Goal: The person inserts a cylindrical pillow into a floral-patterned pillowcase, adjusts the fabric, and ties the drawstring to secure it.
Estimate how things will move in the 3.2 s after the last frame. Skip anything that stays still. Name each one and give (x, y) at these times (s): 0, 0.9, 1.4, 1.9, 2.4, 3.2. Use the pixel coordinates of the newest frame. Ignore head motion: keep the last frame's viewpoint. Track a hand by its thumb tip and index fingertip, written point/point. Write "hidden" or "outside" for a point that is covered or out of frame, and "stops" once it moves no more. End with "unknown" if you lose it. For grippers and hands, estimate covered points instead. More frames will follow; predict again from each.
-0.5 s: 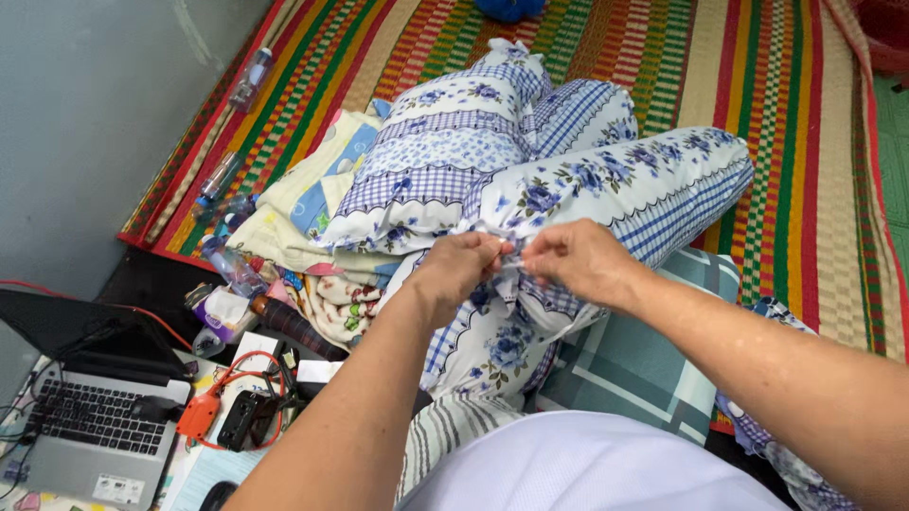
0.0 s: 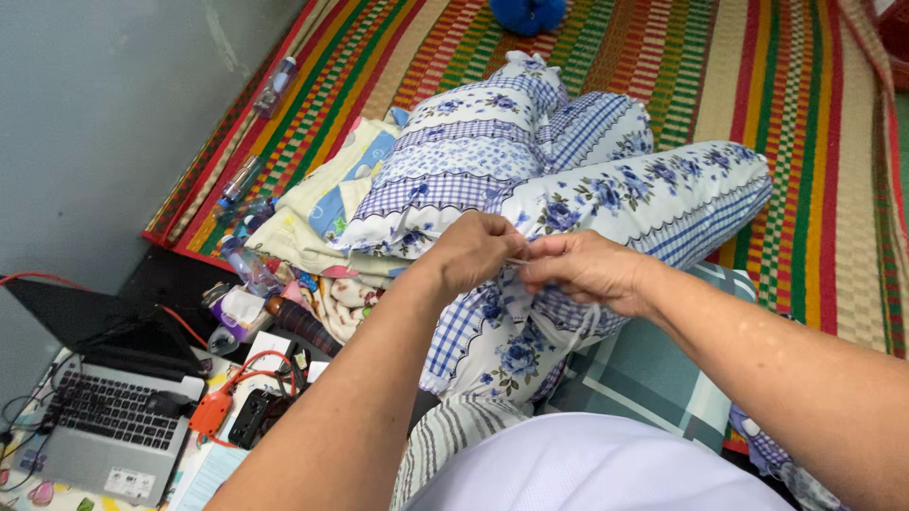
cylindrical pillow in floral pillowcase: (632, 213) (642, 216) (641, 210) (645, 210) (659, 216) (654, 217)
white drawstring: (520, 264) (575, 189) (586, 175) (647, 157) (626, 182) (614, 190)
left hand: (520, 241)/(523, 254) (566, 220)/(562, 216) (576, 197)/(575, 192) (617, 193)/(626, 198) (616, 190)/(622, 193) (615, 204)/(619, 205)
right hand: (529, 271)/(516, 269) (588, 168)/(574, 171) (605, 136)/(592, 142) (685, 121)/(669, 125) (657, 191)/(643, 150) (633, 216)/(596, 163)

